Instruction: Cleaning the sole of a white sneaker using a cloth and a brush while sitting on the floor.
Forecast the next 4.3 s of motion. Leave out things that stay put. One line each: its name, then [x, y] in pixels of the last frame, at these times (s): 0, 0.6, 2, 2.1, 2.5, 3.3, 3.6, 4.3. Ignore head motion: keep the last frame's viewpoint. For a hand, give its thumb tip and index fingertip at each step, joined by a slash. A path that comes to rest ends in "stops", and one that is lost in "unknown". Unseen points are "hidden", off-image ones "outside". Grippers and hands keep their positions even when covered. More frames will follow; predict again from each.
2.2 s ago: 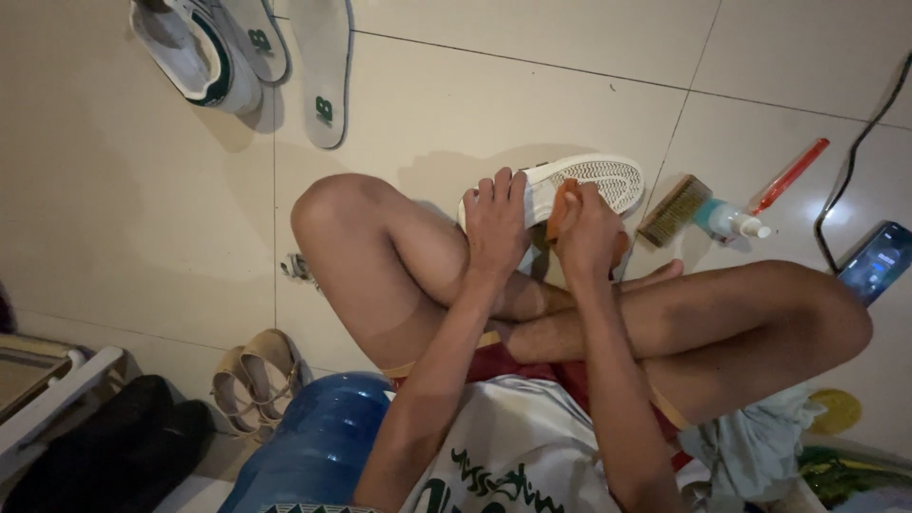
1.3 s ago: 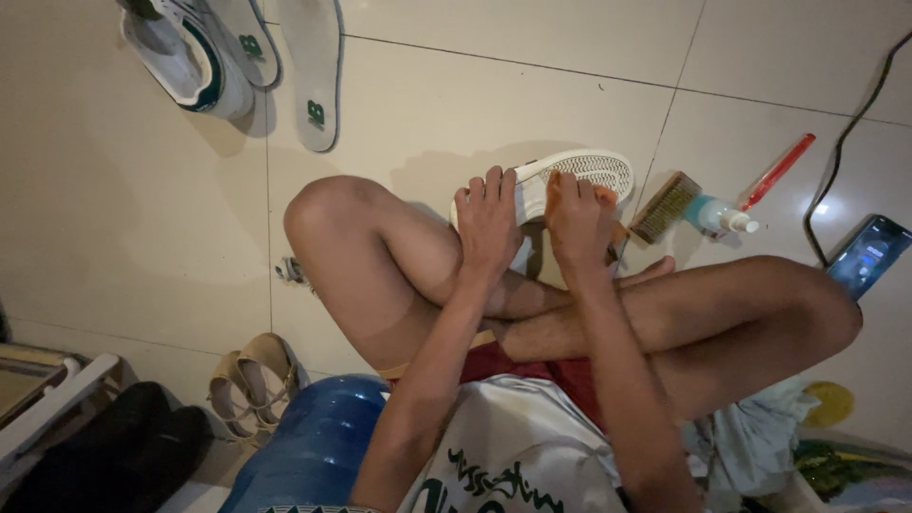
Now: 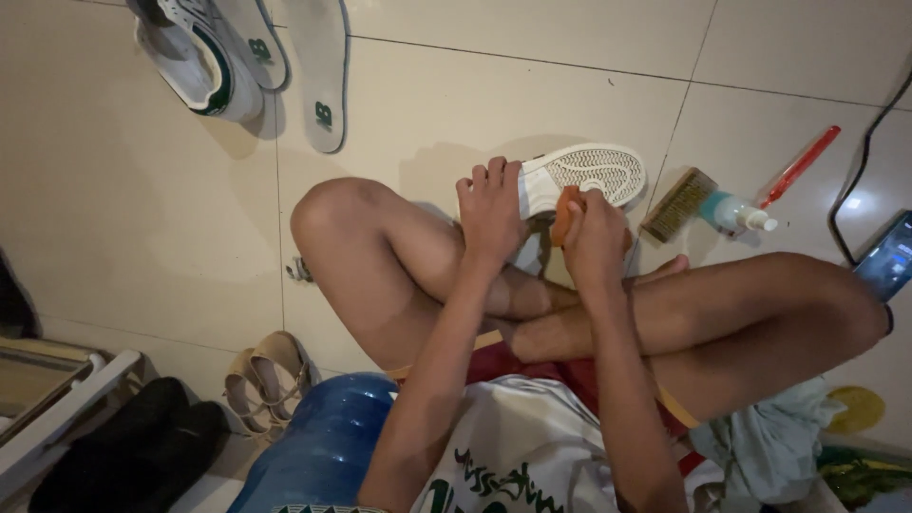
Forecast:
right hand: [569, 203]/[580, 201] [570, 205]/[574, 212] [571, 181]/[561, 206] [573, 199]/[571, 199] [560, 196]/[572, 204] [564, 187]/[570, 195] [565, 190]/[574, 192] [593, 185]/[598, 191]

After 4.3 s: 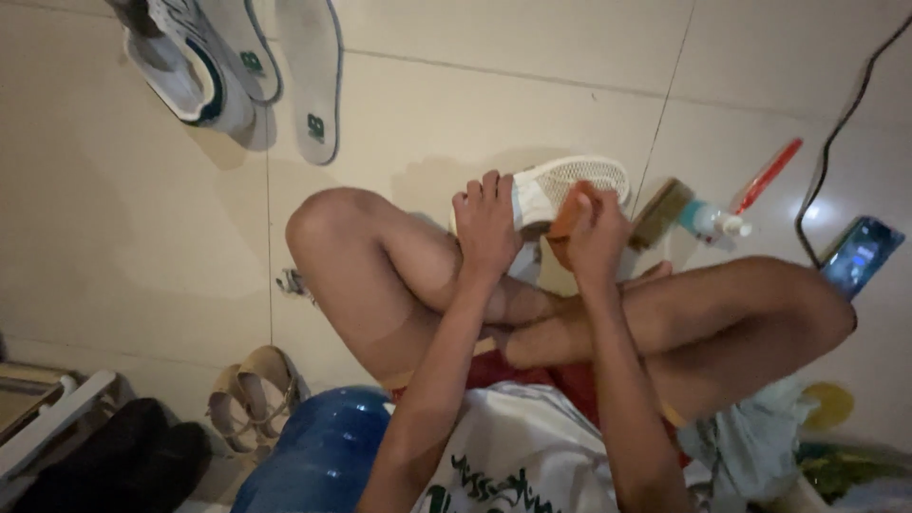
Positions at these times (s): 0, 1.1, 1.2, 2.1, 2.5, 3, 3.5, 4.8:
right hand: [582, 192]/[587, 198] [564, 215]/[567, 215] [561, 215]/[567, 214] [570, 237]/[566, 206] [557, 198]/[561, 212] [559, 222]/[560, 191] [561, 193]/[562, 201] [598, 193]/[599, 192]

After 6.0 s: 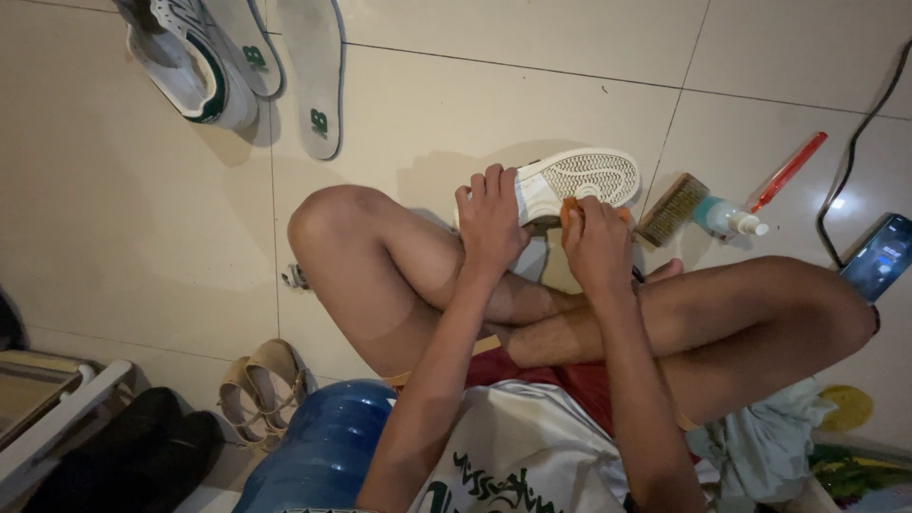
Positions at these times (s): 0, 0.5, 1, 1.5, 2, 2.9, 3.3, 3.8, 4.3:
right hand: [574, 212]/[579, 210] [572, 207]/[580, 206] [574, 210]/[581, 210] [567, 209]/[579, 217] [569, 208]/[579, 217] [564, 216]/[572, 206] [574, 201]/[571, 198] [569, 218]/[575, 200] [563, 186]/[569, 198]

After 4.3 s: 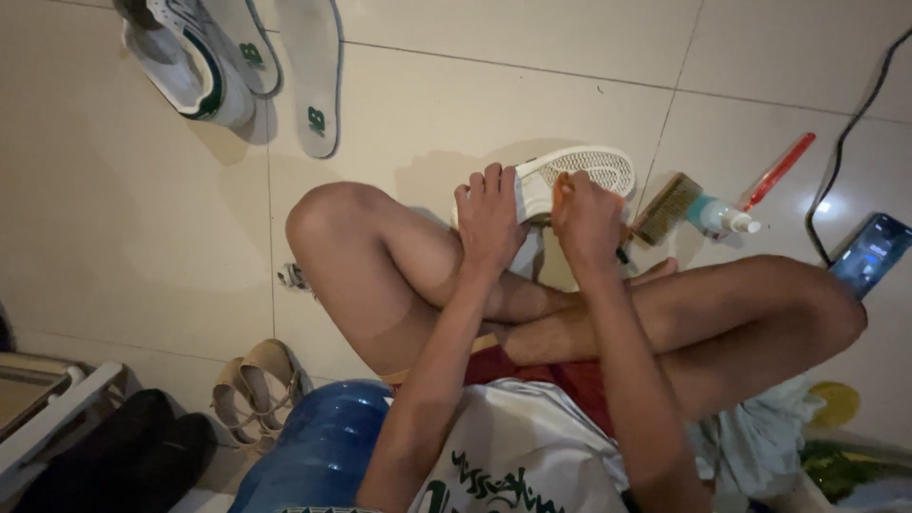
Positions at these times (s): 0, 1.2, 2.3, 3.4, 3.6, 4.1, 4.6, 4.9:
orange cloth: [567, 201] [586, 226] [574, 222] [575, 218] [571, 217] [578, 219] [570, 208] [566, 211]
right hand: [563, 184]/[568, 196] [594, 206]/[599, 204] [573, 220]/[579, 223] [568, 222]/[576, 208] [572, 198]/[574, 212] [569, 221]/[575, 195] [572, 199]/[573, 192] [584, 182]/[571, 190]

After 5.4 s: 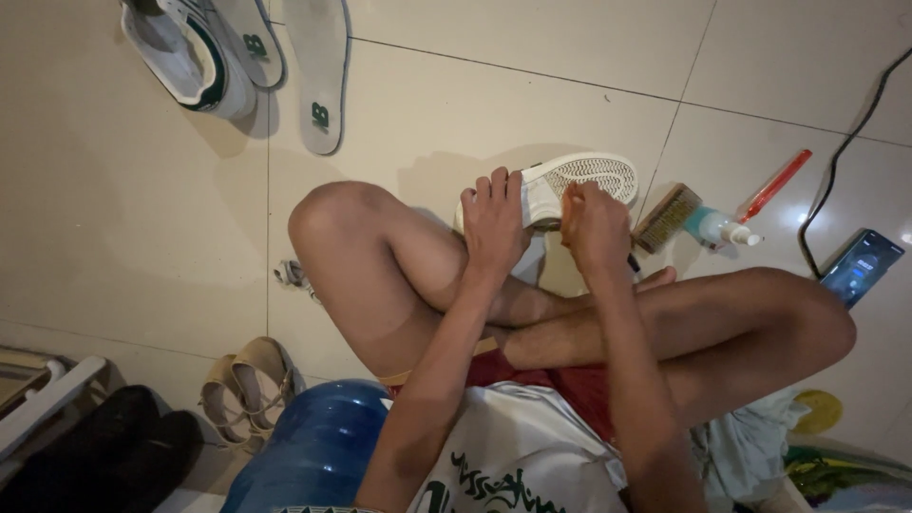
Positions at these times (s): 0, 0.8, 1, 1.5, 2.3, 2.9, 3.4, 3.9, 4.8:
orange cloth: [573, 211] [572, 208] [573, 206] [579, 219] [582, 229] [583, 229] [580, 231] [580, 229] [576, 225]
right hand: [571, 202]/[571, 201] [573, 196]/[576, 193] [574, 192]/[578, 190] [594, 195]/[594, 197] [589, 227]/[590, 220] [591, 223]/[597, 215] [588, 226]/[588, 215] [583, 226]/[590, 217] [576, 210]/[583, 222]

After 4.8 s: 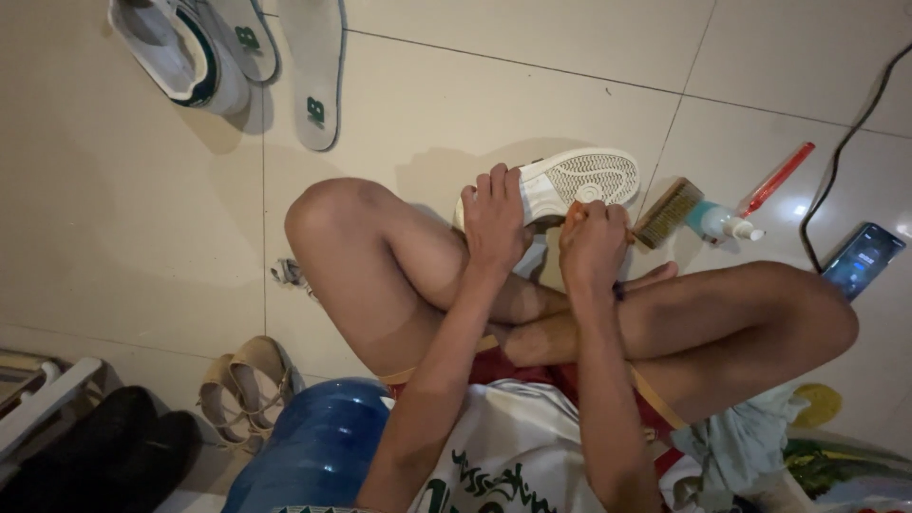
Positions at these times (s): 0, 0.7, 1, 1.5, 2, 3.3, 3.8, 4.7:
orange cloth: [576, 222] [577, 218] [575, 217] [572, 216] [580, 224] [578, 215] [578, 214] [591, 233]
right hand: [576, 207]/[582, 219] [570, 219]/[585, 214] [570, 210]/[584, 220] [574, 204]/[579, 205] [571, 217]/[580, 211] [573, 196]/[582, 186] [571, 186]/[576, 185] [608, 208]/[609, 204]

